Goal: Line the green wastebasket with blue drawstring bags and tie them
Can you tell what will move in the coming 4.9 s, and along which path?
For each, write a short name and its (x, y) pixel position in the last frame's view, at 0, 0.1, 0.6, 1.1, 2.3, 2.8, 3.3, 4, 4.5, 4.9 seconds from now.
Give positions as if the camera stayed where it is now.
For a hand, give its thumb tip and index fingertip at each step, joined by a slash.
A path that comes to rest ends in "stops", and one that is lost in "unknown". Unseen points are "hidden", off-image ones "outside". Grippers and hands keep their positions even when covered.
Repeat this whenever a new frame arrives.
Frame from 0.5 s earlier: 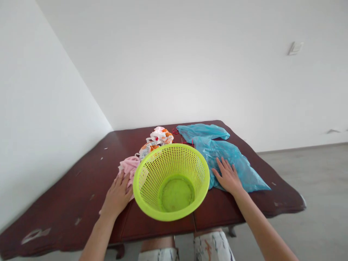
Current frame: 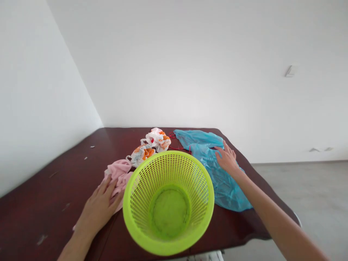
blue drawstring bag: (198, 138) (198, 138) (199, 138) (225, 108) (198, 175) (192, 141) (167, 149) (177, 167) (172, 170) (172, 176)
left hand: (118, 194)/(118, 180) (118, 193)/(118, 180) (121, 189)/(119, 178) (111, 189)/(110, 179) unknown
right hand: (216, 154)/(214, 149) (215, 148)/(212, 143) (209, 138)/(211, 138) (221, 87)/(228, 95) unknown

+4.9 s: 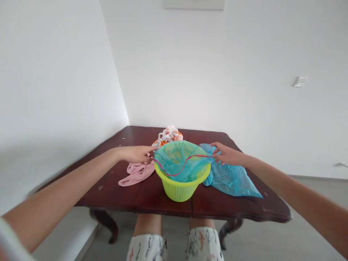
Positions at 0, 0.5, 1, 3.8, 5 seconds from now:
white and orange plastic bag: (160, 144) (160, 144) (160, 144) (160, 144) (166, 130)
left hand: (154, 162)/(162, 154) (159, 167)/(164, 157) (155, 168)/(156, 170) (165, 145)/(160, 137) (153, 125)/(150, 119)
right hand: (211, 158)/(208, 148) (211, 169)/(211, 170) (208, 178)/(209, 182) (223, 187)/(220, 188) (211, 187)/(210, 188)

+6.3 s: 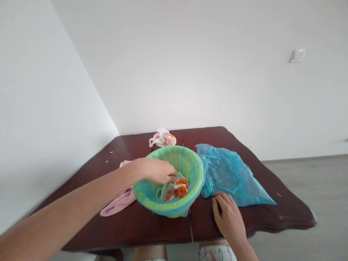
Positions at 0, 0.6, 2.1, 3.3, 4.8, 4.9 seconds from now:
blue drawstring bag: (170, 183) (170, 183) (169, 183) (170, 172) (163, 184) (169, 189)
left hand: (175, 180)/(169, 186) (144, 215)/(150, 212) (169, 242)/(163, 228) (130, 166)/(132, 174) (104, 185)/(108, 180) unknown
right hand: (213, 199)/(211, 202) (199, 215)/(194, 206) (182, 219)/(174, 221) (199, 159)/(204, 163) (257, 183)/(254, 193) (253, 200)/(249, 200)

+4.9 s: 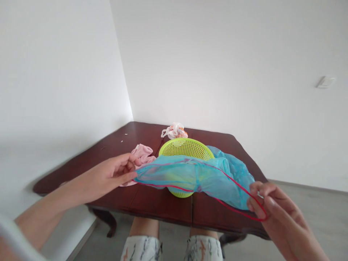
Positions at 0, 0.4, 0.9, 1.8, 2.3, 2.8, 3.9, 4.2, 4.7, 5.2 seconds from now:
blue drawstring bag: (186, 174) (186, 181) (194, 196) (205, 174) (203, 183) (196, 175) (192, 171) (192, 169) (190, 174) (199, 229)
right hand: (265, 194)/(260, 195) (230, 224)/(226, 213) (188, 254)/(189, 240) (241, 118)/(227, 134) (244, 114)/(230, 126) (279, 120)/(264, 125) (249, 136)/(241, 126) (252, 142)/(240, 131) (227, 153)/(219, 138) (229, 158)/(209, 149)

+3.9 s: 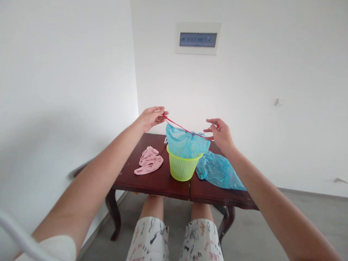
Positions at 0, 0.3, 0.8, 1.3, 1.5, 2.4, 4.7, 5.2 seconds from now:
blue drawstring bag: (186, 144) (187, 144) (186, 145) (188, 151) (185, 151) (186, 148) hidden (197, 140)
left hand: (166, 112)/(165, 110) (162, 126)/(161, 125) (172, 106)/(172, 107) (207, 130)/(200, 135) (200, 124)/(195, 138) (194, 124)/(192, 137) (156, 165)/(153, 157) (154, 165)/(153, 164)
right hand: (208, 124)/(207, 122) (213, 129)/(209, 125) (204, 136)/(200, 129) (193, 122)/(189, 121) (205, 116)/(205, 109) (196, 135)/(197, 143) unknown

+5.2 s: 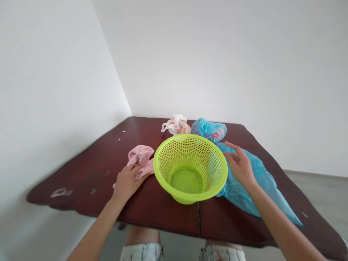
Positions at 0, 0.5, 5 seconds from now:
pink cloth: (139, 162) (141, 168) (124, 173)
left hand: (145, 174)/(144, 170) (147, 179)/(145, 177) (163, 210)/(167, 208)
right hand: (224, 155)/(225, 146) outside (245, 227)/(240, 212)

